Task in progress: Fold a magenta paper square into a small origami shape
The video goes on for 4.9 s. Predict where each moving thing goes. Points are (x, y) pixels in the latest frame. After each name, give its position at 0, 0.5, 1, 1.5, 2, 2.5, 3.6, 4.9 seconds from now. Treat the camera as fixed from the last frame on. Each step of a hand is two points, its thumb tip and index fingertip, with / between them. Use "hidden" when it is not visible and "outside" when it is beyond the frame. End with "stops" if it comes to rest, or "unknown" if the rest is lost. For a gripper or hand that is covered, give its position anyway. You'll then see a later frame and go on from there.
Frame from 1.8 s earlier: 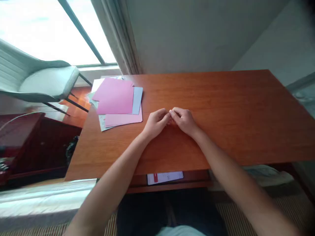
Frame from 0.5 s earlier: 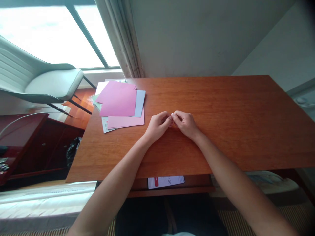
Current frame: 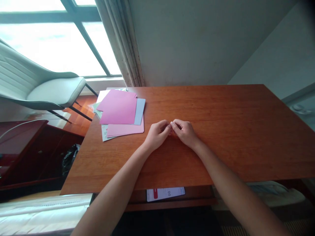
magenta paper square: (119, 111) (119, 111) (119, 111) (119, 111) (119, 111) (119, 111) (124, 115) (158, 128)
left hand: (171, 126)/(171, 132) (171, 126)/(171, 132) (171, 127)/(171, 132) (171, 126)/(171, 132) (170, 129)/(169, 135) (163, 133)/(164, 135) (129, 129)/(134, 124) (159, 147)/(164, 145)
right hand: (171, 123)/(175, 132) (171, 124)/(174, 132) (171, 124)/(174, 132) (171, 124)/(174, 132) (170, 126)/(174, 134) (169, 128)/(175, 135) (170, 127)/(175, 135) (183, 131)/(175, 123)

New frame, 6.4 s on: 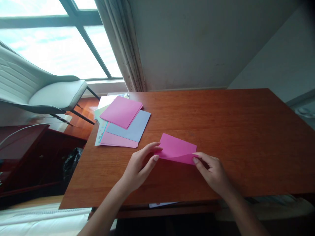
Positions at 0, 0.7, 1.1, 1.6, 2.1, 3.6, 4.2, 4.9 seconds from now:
magenta paper square: (177, 149) (178, 152) (180, 151) (181, 149) (180, 149) (178, 143) stops
left hand: (157, 157)/(160, 145) (159, 157)/(160, 142) (187, 189)/(194, 169) (194, 189)/(194, 163) (194, 192)/(192, 164) (166, 141)/(161, 144) (165, 140)/(161, 145) (164, 140)/(159, 146)
right hand: (194, 159)/(190, 160) (197, 157)/(194, 152) (198, 154)/(195, 145) (201, 151)/(194, 144) (192, 152)/(192, 142) (192, 137)/(192, 138) stops

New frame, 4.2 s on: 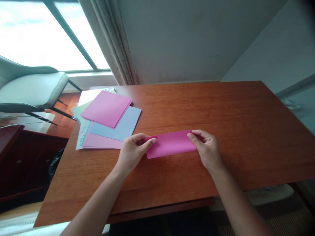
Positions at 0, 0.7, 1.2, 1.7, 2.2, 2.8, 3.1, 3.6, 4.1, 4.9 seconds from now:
left hand: (157, 140)/(153, 144) (156, 140)/(151, 146) (156, 139)/(153, 141) (156, 140)/(153, 141) (156, 139)/(153, 142) (156, 139)/(152, 141) (156, 139)/(152, 141) (155, 139)/(152, 141) (153, 142)/(153, 146) (158, 143)/(164, 145)
right hand: (188, 135)/(188, 135) (188, 134)/(187, 136) (191, 133)/(191, 136) (192, 134)/(192, 136) (192, 135)/(191, 136) (191, 134)/(191, 137) (191, 135)/(191, 137) (191, 134)/(190, 135) (188, 139)/(187, 139) (181, 139)/(179, 143)

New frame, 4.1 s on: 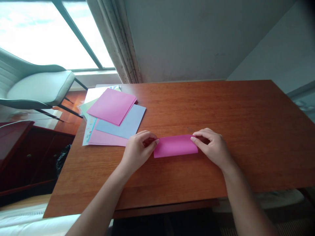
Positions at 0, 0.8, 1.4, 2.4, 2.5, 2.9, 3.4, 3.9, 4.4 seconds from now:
left hand: (157, 140)/(157, 144) (162, 142)/(168, 144) (171, 144)/(172, 149) (173, 155)/(176, 148) (172, 156)/(176, 148) (168, 157)/(173, 146) (173, 178)/(176, 157) (183, 181)/(179, 159) (172, 162)/(175, 154)
right hand: (193, 138)/(192, 139) (185, 138)/(183, 142) (178, 142)/(179, 146) (209, 150)/(205, 138) (208, 152)/(200, 140) (192, 169)/(179, 155) (184, 171)/(175, 158) (202, 164)/(197, 151) (189, 156)/(181, 150)

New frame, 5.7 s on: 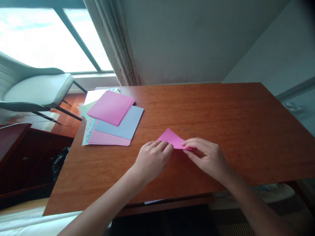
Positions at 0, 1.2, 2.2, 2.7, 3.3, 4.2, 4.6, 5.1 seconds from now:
magenta paper square: (172, 140) (178, 135) (174, 145) (174, 147) (175, 146) (175, 146) (175, 147) (176, 142)
left hand: (167, 151)/(168, 153) (167, 143)/(172, 138) (170, 139)/(170, 139) (172, 140)/(169, 141) (172, 140)/(169, 141) (172, 139)/(170, 141) (173, 139)/(169, 141) (168, 134)/(165, 135)
right hand: (187, 149)/(184, 150) (180, 131)/(177, 127) (175, 137)/(175, 136) (177, 136)/(176, 137) (177, 135)/(177, 137) (177, 135)/(176, 138) (178, 136)/(177, 138) (183, 134)/(181, 135)

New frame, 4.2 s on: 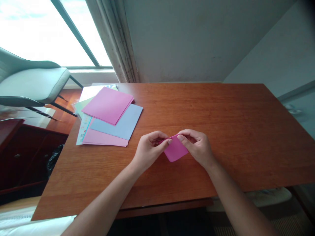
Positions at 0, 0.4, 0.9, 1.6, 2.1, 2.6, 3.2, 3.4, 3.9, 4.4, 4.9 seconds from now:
magenta paper square: (175, 148) (175, 149) (176, 144) (175, 143) (177, 144) (178, 142) (181, 139) (181, 137) (178, 141) (177, 143) (178, 146)
left hand: (172, 141)/(169, 142) (173, 141)/(169, 142) (168, 135)/(165, 137) (170, 136)/(168, 139) (169, 135)/(169, 139) (172, 138)/(170, 143) (175, 143)/(173, 147) (176, 144)/(174, 148) (171, 138)/(169, 137) (167, 138)/(164, 137) (165, 143)/(166, 145)
right hand: (178, 137)/(177, 139) (178, 138)/(178, 140) (184, 135)/(181, 137) (183, 134)/(182, 136) (185, 133)/(184, 136) (186, 132)/(185, 135) (191, 129)/(189, 131) (191, 128)/(190, 130) (187, 131)/(186, 134) (184, 134)/(184, 136) (184, 139)/(181, 141)

